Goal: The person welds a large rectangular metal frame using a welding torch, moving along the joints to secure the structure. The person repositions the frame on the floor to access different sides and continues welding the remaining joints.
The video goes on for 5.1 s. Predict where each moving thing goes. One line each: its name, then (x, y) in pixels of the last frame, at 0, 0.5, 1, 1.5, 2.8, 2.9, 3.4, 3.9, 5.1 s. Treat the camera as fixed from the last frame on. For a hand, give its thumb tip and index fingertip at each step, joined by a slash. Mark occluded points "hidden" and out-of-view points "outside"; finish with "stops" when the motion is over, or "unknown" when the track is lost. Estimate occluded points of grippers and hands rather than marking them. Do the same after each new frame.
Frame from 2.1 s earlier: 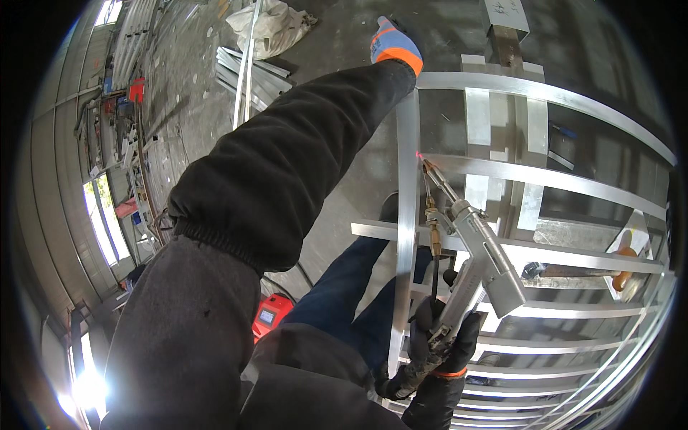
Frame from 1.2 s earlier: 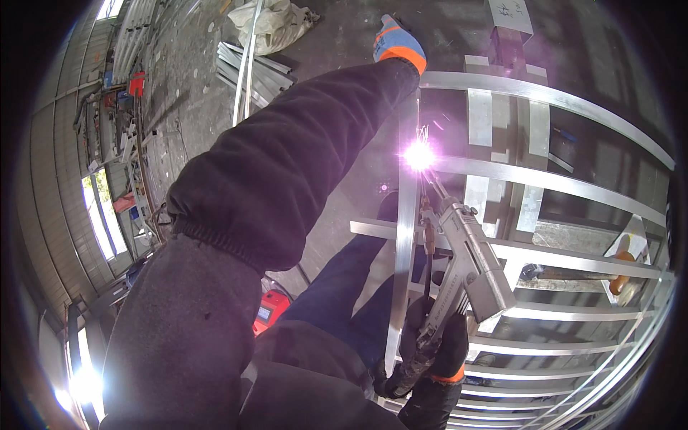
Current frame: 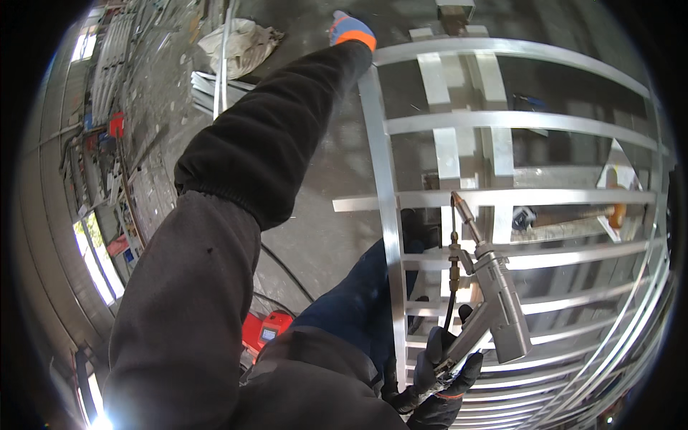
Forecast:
silver handheld laser welding gun: (495, 292) (451, 333) (452, 320) (444, 319) (459, 350) (455, 356) (446, 353) (436, 355) (436, 368)
left hand: (354, 38)/(345, 27) (394, 103)/(352, 91) (372, 105)/(349, 84) (373, 102)/(349, 83) (384, 91)/(349, 77) (377, 90)/(348, 74) (369, 89)/(343, 72) (368, 95)/(343, 78) (380, 90)/(357, 67)
right hand: (481, 349)/(464, 308) (451, 380)/(427, 356) (459, 362)/(424, 361) (440, 366)/(418, 366) (458, 393)/(442, 364) (453, 393)/(438, 368) (445, 390)/(423, 374) (430, 394)/(419, 371) (424, 404)/(410, 390)

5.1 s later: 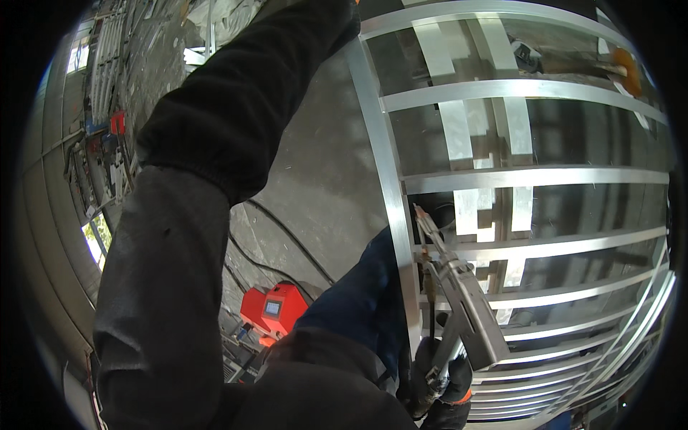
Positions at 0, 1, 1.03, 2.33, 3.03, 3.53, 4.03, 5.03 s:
silver handheld laser welding gun: (462, 299) (467, 317) (467, 316) (457, 318) (465, 360) (457, 348) (447, 347) (443, 366)
left hand: outside (460, 132)/(449, 92) (460, 132)/(449, 91) (464, 124)/(453, 85) (459, 126)/(450, 88) (458, 123)/(450, 88) (454, 112)/(444, 78) (456, 113)/(448, 82)
right hand: (449, 358)/(427, 339) (468, 365)/(436, 354) (467, 363)/(435, 355) (450, 367)/(435, 353) (464, 395)/(447, 370) (456, 387)/(435, 372) (434, 388)/(433, 379) (433, 400)/(416, 386)

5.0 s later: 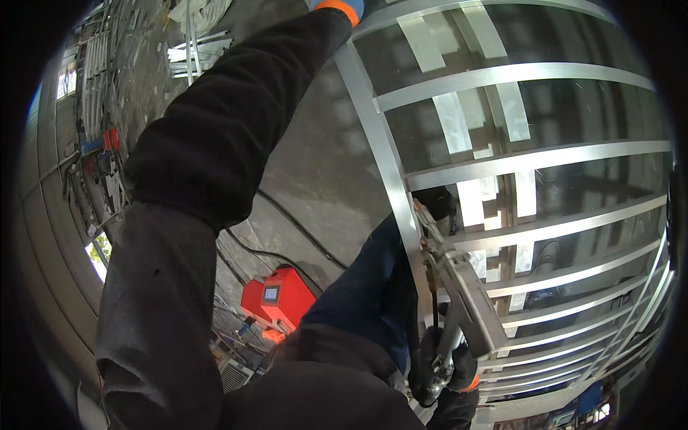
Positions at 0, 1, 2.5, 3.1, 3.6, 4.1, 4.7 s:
silver handheld laser welding gun: (462, 292) (481, 307) (463, 313) (474, 361) (486, 339) (478, 330) (472, 332)
left hand: outside (437, 104)/(420, 75) (390, 102)/(406, 65) (446, 188)/(445, 152) (464, 200)/(456, 177) (462, 200)/(453, 175) (466, 206)/(457, 180)
right hand: (456, 345)/(429, 332) (487, 350)/(456, 337) (459, 352)/(447, 347) (472, 399)/(445, 397) (489, 375)/(471, 352) (478, 369)/(456, 362) (467, 371)/(457, 364)

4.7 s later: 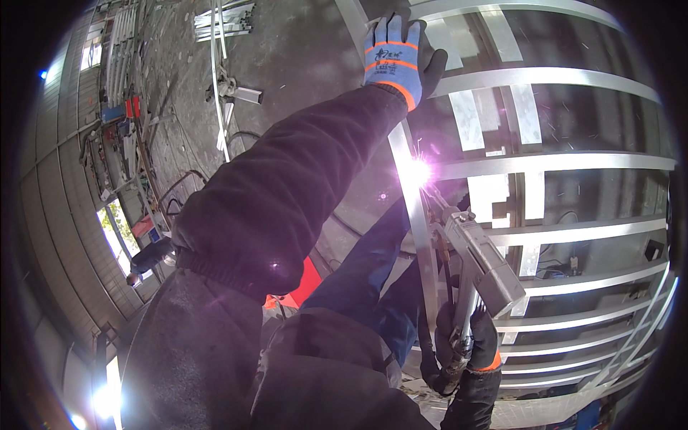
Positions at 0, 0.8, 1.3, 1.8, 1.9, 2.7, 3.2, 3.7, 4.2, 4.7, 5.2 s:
silver handheld laser welding gun: (477, 256) (513, 303) (484, 390) (487, 333) (489, 323) (492, 301) (482, 306) (476, 311) (485, 317) (472, 371) (479, 378)
left hand: (443, 60)/(422, 25) (441, 55)/(419, 22) (450, 101)/(435, 65) (466, 133)/(450, 98) (466, 133)/(451, 99) (467, 135)/(453, 102) (468, 136)/(451, 101) (469, 137)/(451, 102) (467, 135)/(451, 100) (457, 121)/(445, 87) (477, 197)/(463, 172)
right hand: (470, 313)/(457, 308) (485, 364)/(451, 332) (457, 429)/(459, 389) (483, 369)/(465, 342) (484, 364)/(464, 337) (492, 345)/(467, 320) (489, 350)/(452, 342) (479, 357)/(443, 365) (482, 366)/(456, 339) (451, 406)/(423, 389) (465, 413)/(454, 382)

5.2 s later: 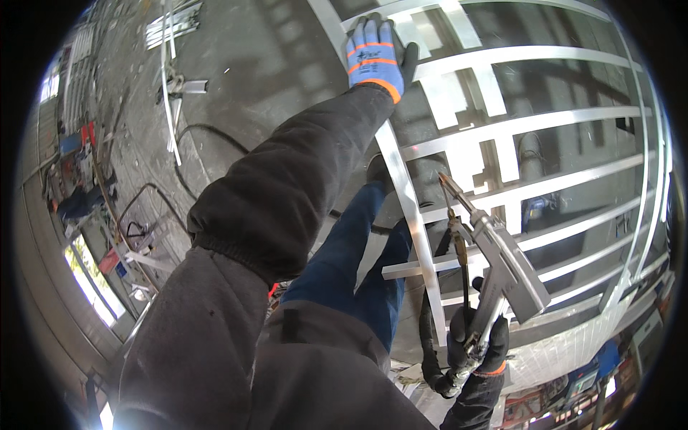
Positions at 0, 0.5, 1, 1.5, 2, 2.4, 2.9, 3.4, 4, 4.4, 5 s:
silver handheld laser welding gun: (503, 260) (484, 202) (471, 206) (469, 214) (467, 226) (503, 276) (485, 275) (471, 278) (472, 280) (470, 284) (462, 339)
left hand: (412, 51)/(389, 24) (414, 52)/(387, 26) (416, 53)/(387, 25) (416, 53)/(386, 25) (415, 52)/(385, 24) (411, 47)/(389, 19) (405, 44)/(381, 16) (405, 43)/(383, 16) (409, 41)/(387, 15) (409, 41)/(387, 16) (407, 44)/(378, 14)
right hand: (509, 317)/(471, 286) (505, 251)/(466, 281) (486, 258)/(456, 284) (477, 273)/(457, 276) (475, 286)/(453, 288) (508, 320)/(474, 302) (492, 312)/(459, 328) (465, 321)/(453, 320) (467, 323)/(454, 324) (468, 328)/(451, 329) (424, 365)/(423, 349)

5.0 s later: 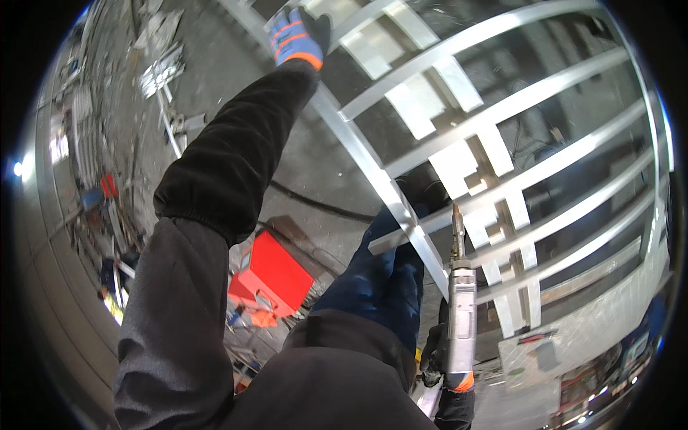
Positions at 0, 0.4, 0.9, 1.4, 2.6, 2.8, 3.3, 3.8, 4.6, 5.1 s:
silver handheld laser welding gun: (462, 306) (395, 376) (431, 419) (511, 389) (535, 388) (535, 388) (535, 388) (535, 388) (535, 388) hidden
large aluminium railing frame: (451, 48) (451, 48) (451, 48) (451, 48) outside outside outside outside hidden hidden
left hand: (332, 21)/(300, 7) (340, 131)/(349, 129) (321, 381)/(328, 365) (371, 324)/(378, 318) (415, 389)/(426, 377) (408, 388)/(418, 376) (395, 335)/(406, 325) (418, 301)/(428, 300) (173, 370)/(182, 375) (171, 366)/(106, 292)
right hand: (433, 347)/(432, 329) (384, 393)/(393, 378) (406, 411)/(410, 391) (489, 382)/(483, 381) (473, 350)/(476, 342) (465, 341)/(464, 336) (457, 270)/(469, 261) (453, 321)/(465, 306) (336, 383)/(321, 384) unknown

